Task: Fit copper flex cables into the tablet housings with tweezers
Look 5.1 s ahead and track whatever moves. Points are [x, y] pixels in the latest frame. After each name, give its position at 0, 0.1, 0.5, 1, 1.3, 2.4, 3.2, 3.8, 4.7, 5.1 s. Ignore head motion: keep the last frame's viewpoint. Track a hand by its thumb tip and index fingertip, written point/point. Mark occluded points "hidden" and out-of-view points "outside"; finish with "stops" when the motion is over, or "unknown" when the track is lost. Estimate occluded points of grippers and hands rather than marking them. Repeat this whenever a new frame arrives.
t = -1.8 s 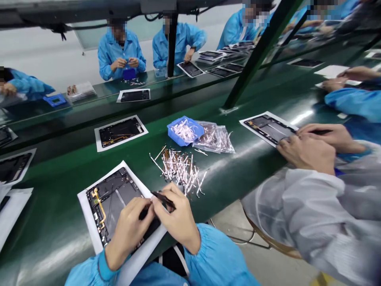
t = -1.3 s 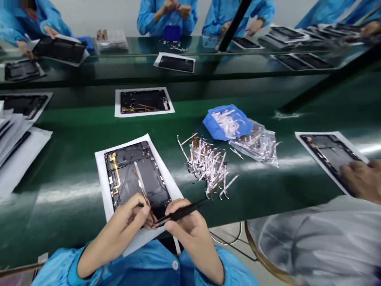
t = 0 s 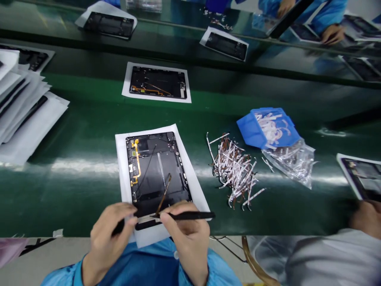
black tweezers: [186, 215] [176, 203] [163, 190] [163, 191] [160, 191] [153, 173] [134, 192] [135, 194] [155, 209] [150, 225]
copper flex cable: [164, 195] [160, 187] [152, 173] [149, 175] [147, 177] hidden hidden hidden hidden hidden
small black tool: [118, 227] [113, 212] [120, 203] hidden hidden [101, 235] [106, 234] [103, 238] hidden hidden
left hand: [135, 217]/[138, 211] [126, 204]/[128, 202] [129, 194]/[129, 196] [130, 195]/[130, 196] [131, 195]/[130, 197] [118, 224]/[124, 220] [124, 226]/[133, 218] [121, 232]/[129, 222] [136, 215]/[137, 207] [126, 214]/[132, 206]
right hand: [162, 212]/[169, 214] [154, 201]/[159, 203] [144, 190]/[147, 191] [142, 189]/[146, 190] [142, 190]/[146, 191] [136, 177]/[141, 172] [133, 197]/[135, 194] [135, 197]/[132, 195] [141, 208]/[141, 210] [149, 214]/[136, 221]

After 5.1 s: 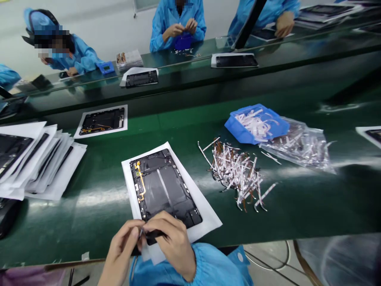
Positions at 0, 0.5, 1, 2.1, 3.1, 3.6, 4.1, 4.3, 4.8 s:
black tweezers: [154, 234] [308, 141] [274, 101] [154, 178] [154, 178] [154, 181] stops
left hand: [136, 228]/[141, 221] [147, 217]/[149, 208] [139, 214]/[130, 191] [135, 229]/[144, 210] [139, 240]/[147, 212] [141, 229]/[149, 209] [141, 224]/[150, 209] [142, 224]/[150, 209] [142, 214]/[150, 199]
right hand: [153, 223]/[141, 230] [261, 135]/[258, 137] [264, 106]/[258, 108] [147, 180]/[147, 178] [148, 180]/[148, 178] [151, 180]/[149, 181] [152, 180]/[149, 181] [152, 180]/[149, 181] [152, 180]/[146, 171]

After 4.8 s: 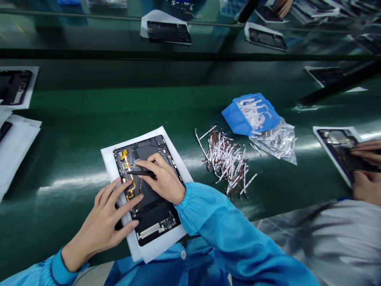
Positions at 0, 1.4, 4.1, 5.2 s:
black tweezers: [142, 173] [154, 187] outside [199, 203]
copper flex cable: [141, 187] [137, 188] [143, 201] [143, 201]
white backing strip: hidden hidden [188, 267] [192, 223]
left hand: [130, 213]/[140, 196] [129, 163]/[120, 142] [195, 283]/[185, 259] unknown
right hand: [142, 174]/[135, 162] [156, 183]/[142, 177] outside [206, 198]/[200, 209]

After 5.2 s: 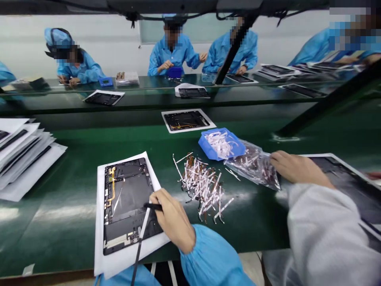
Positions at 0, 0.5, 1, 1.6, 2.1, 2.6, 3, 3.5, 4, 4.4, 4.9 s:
black tweezers: [154, 207] [233, 139] [170, 190] [148, 218] [148, 219] [148, 220] [149, 226] [146, 198] [145, 196] [150, 191] [150, 176]
black ribbon cable: hidden [137, 241] [137, 219] [138, 201] [138, 201] [138, 201] [137, 201] [135, 200] stops
white backing strip: [145, 222] [232, 130] hidden hidden hidden hidden hidden hidden hidden hidden hidden
right hand: [161, 204]/[153, 211] [231, 132]/[223, 135] [174, 178]/[163, 176] [148, 203]/[142, 199] [150, 203]/[143, 199] [154, 204]/[142, 199] [154, 209]/[141, 201] [149, 191]/[133, 185] [151, 191]/[132, 180] [151, 180]/[140, 172] [153, 174]/[153, 175]

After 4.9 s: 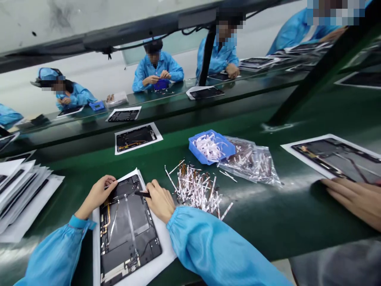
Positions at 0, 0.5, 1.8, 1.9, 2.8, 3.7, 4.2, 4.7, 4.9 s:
black tweezers: [143, 194] [140, 197] [150, 194] [150, 195] [177, 185] [180, 168] [164, 173] [164, 170] [165, 166]
black tablet housing: [126, 226] [123, 224] [63, 145] [57, 159] stops
white protective sheet: [96, 238] [93, 235] [64, 156] [60, 165] stops
left hand: [118, 180]/[116, 181] [110, 178]/[107, 180] [38, 132]/[32, 135] [40, 130]/[27, 127] [116, 192]/[117, 197] [122, 205]/[123, 199] [127, 209]/[129, 204] [125, 206]/[127, 201] [124, 207]/[127, 201]
right hand: [146, 191]/[146, 192] [142, 191]/[139, 191] [146, 185]/[143, 190] [146, 185]/[144, 192] [178, 185]/[180, 186] [174, 171]/[175, 175] [168, 171]/[169, 169] [164, 172]/[167, 168] [168, 170]/[171, 168]

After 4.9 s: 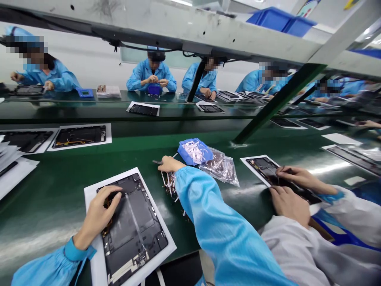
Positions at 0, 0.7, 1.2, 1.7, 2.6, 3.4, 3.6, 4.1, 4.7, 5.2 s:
black tweezers: [157, 162] [166, 156] [170, 170] [158, 219] [156, 226] [156, 227] [155, 228] [148, 229] [134, 229] [133, 229]
copper flex cable: hidden hidden hidden hidden [124, 217] [130, 226] [133, 228] [132, 226] [121, 220] [121, 219]
left hand: [121, 193]/[122, 189] [121, 194]/[122, 190] [120, 197]/[123, 189] [129, 250]/[139, 245] [128, 221]/[128, 223] [128, 254]/[132, 247] [125, 257]/[131, 245] [116, 265]/[126, 246] [94, 256]/[100, 251] [103, 250]/[104, 249]
right hand: [160, 166]/[162, 165] [165, 160]/[168, 158] [161, 178]/[168, 184] [150, 230]/[160, 235] [140, 231]/[145, 228] [139, 232]/[147, 232] [140, 232]/[147, 231] [133, 234]/[142, 232] [119, 231]/[125, 233] [117, 234]/[121, 234]

